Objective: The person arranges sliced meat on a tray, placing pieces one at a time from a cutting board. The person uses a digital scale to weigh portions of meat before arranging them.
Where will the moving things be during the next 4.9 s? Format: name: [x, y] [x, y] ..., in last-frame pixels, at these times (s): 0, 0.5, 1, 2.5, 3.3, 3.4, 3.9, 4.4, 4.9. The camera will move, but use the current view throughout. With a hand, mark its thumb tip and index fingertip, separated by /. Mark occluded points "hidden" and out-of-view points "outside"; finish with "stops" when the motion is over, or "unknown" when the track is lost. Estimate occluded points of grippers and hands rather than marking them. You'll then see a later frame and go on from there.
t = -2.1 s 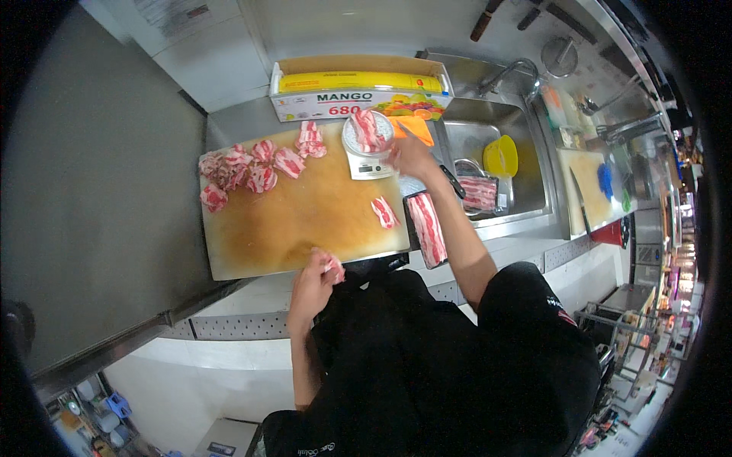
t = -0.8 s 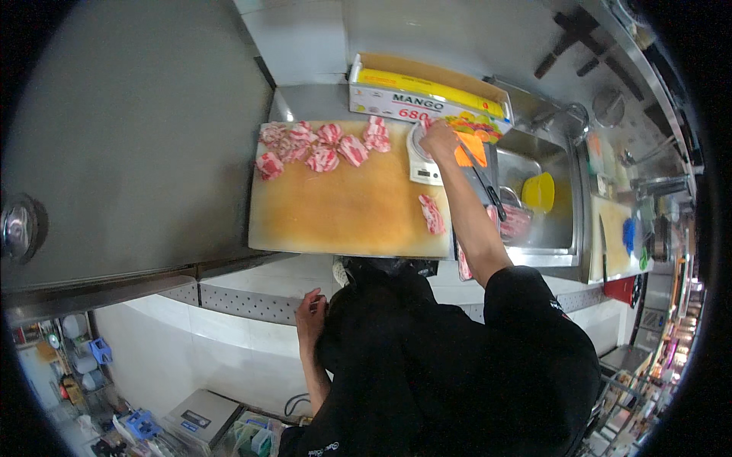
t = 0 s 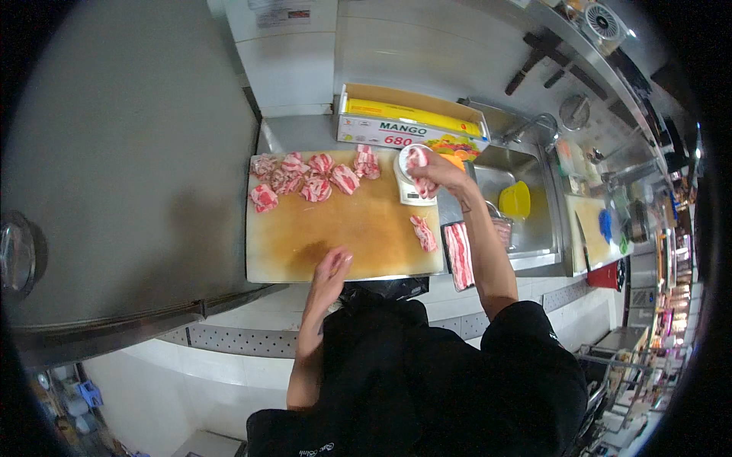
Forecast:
bundle of raw meat slices: [421, 174] [374, 240] [346, 242] [307, 201] stops
folded raw meat slices: hidden hidden hidden hidden [465, 246] [472, 254] [495, 255] [475, 254] [425, 162]
left hand: [350, 259]/[345, 247] [373, 246]/[377, 238] [353, 242]/[353, 232] [414, 273]/[415, 259] [444, 295]/[448, 268] [446, 295]/[449, 267] [471, 262]/[472, 259] [455, 254]/[451, 244] [413, 158]/[407, 152]
right hand: [406, 172]/[407, 168] [375, 237]/[370, 227] [347, 266]/[350, 228] [449, 247]/[448, 226] [456, 249]/[451, 240] [463, 257]/[458, 247] [500, 254]/[498, 242] [478, 271]/[475, 256] [471, 252]/[469, 241]

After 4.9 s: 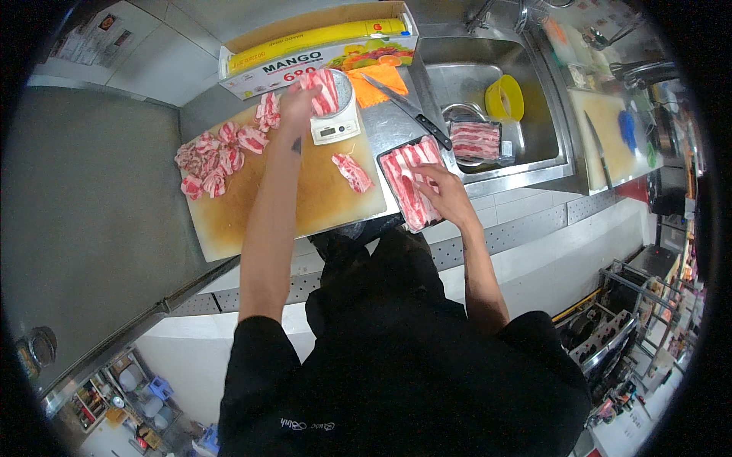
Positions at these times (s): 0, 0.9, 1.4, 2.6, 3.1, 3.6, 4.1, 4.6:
small raw meat slice: [352, 173] [358, 181] [323, 93] [321, 89] [321, 89] [321, 89] hidden hidden
streaky raw meat slices: hidden hidden hidden hidden [429, 179] [440, 192] [424, 206] [421, 202]
left hand: [319, 88]/[314, 82] [347, 180]/[352, 174] [327, 103]/[321, 90] [411, 211]/[402, 173] unknown
right hand: [417, 185]/[414, 169] [422, 210]/[421, 196] [434, 219]/[434, 205] [413, 162]/[409, 150] [418, 158]/[416, 152] [443, 172]/[445, 170] [438, 187]/[438, 183] [428, 180]/[429, 178]

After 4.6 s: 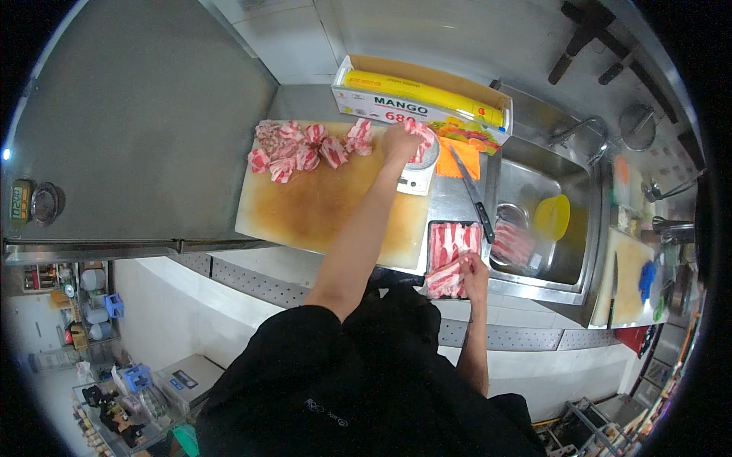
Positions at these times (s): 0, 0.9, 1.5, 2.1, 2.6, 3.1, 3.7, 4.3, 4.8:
folded raw meat slices: [417, 139] [324, 179] stops
streaky raw meat slices: [446, 275] [470, 264] [429, 263] [444, 265] [455, 273] [465, 265] [453, 259] [460, 217] [418, 143]
left hand: [416, 137]/[408, 132] [369, 196]/[359, 185] [429, 264]/[432, 250] [443, 266]/[448, 254] [443, 266]/[448, 255] [447, 261]/[449, 253] [453, 262]/[455, 248] [449, 213]/[459, 207] [409, 150]/[418, 145]
right hand: [461, 259]/[463, 259] [476, 256]/[481, 248] [470, 261]/[478, 248] [469, 241]/[471, 230] [478, 277]/[483, 265] [500, 271]/[503, 262] [465, 273]/[468, 260] [466, 260]/[469, 246] [464, 284]/[469, 271]

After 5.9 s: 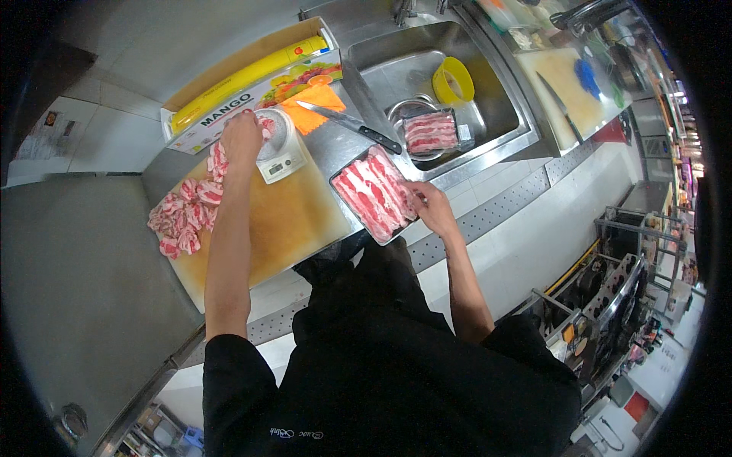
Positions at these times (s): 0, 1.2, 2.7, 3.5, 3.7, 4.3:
long raw meat strip: hidden [370, 202] [367, 202] [334, 223] [333, 228] [319, 233]
left hand: [259, 124]/[253, 117] [385, 226]/[387, 226] [363, 216]/[354, 208] [326, 218]/[327, 204] [328, 225]/[327, 211] [323, 229]/[317, 214]
right hand: [411, 198]/[405, 183] [357, 186]/[349, 172] [378, 208]/[375, 186] [337, 251]/[332, 214] [336, 240]/[327, 213] [335, 239]/[331, 231]

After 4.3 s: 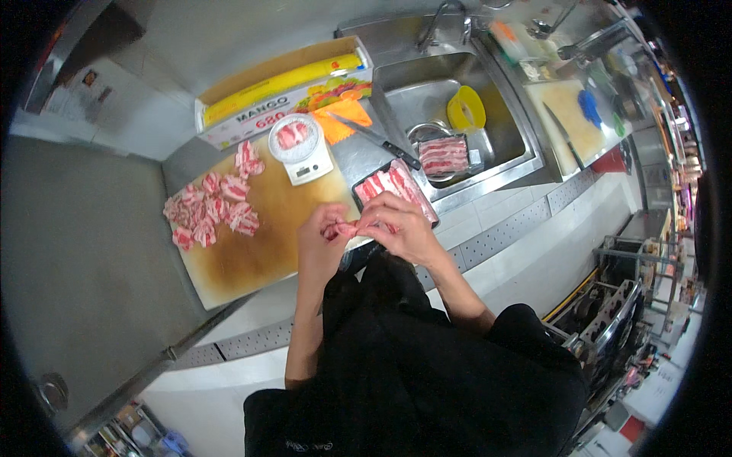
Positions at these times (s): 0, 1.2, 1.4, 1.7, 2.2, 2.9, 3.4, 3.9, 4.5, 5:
long raw meat strip: [347, 230] [332, 234] [342, 252] [354, 256] [306, 126] [297, 129] [287, 131] [287, 131] [287, 131] hidden
torn scrap of raw meat: hidden hidden hidden hidden [278, 283] [277, 284] [284, 259] [411, 194] [401, 203] hidden
left hand: [350, 228]/[345, 213] [323, 246]/[321, 221] [327, 263]/[327, 253] [324, 276]/[326, 282] [277, 280]/[285, 284] [282, 283]/[285, 280] [288, 263]/[280, 250] [340, 267]/[335, 255] [295, 234]/[289, 221] [312, 274]/[304, 262]
right hand: [363, 235]/[360, 228] [347, 230]/[356, 234] [337, 252]/[350, 245] [351, 243]/[344, 246] [299, 130]/[305, 125] [292, 131]/[300, 119] [312, 227]/[302, 217] [412, 197]/[407, 189] [402, 210]/[400, 196] [300, 148]/[284, 130]

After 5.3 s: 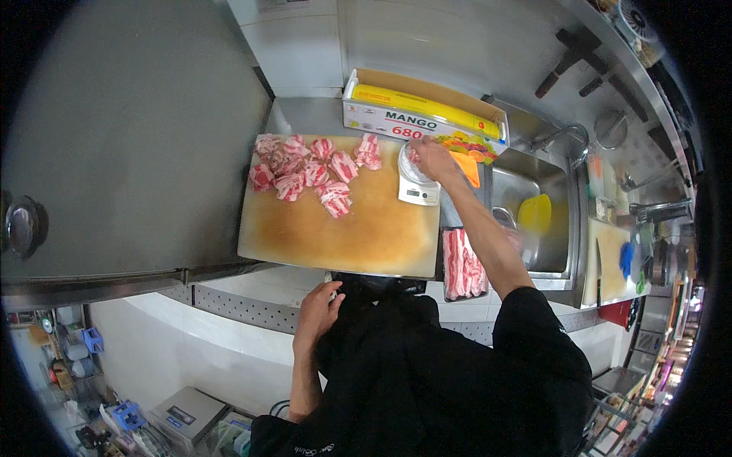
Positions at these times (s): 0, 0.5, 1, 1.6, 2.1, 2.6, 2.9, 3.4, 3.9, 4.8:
streaky raw meat slices: [414, 155] [365, 182] [371, 185] stops
fatty raw meat slice: hidden hidden hidden [448, 268] [447, 266] [440, 261] [443, 261] [445, 263] [447, 265] [469, 266]
left hand: [342, 296]/[338, 284] [318, 277]/[317, 265] [335, 283]/[338, 274] [453, 240]/[447, 229] [454, 247]/[460, 227] [436, 243]/[456, 225] [441, 242]/[454, 224] [450, 231]/[452, 228] [454, 251]/[454, 237] [469, 263]/[463, 250]
right hand: [415, 159]/[413, 148] [359, 186]/[371, 175] [390, 232]/[403, 212] [465, 269]/[472, 267] [456, 272]/[466, 267] [449, 275]/[462, 260] [451, 274]/[463, 261] [452, 274]/[464, 263] [452, 271]/[463, 261] [475, 272]/[475, 260]

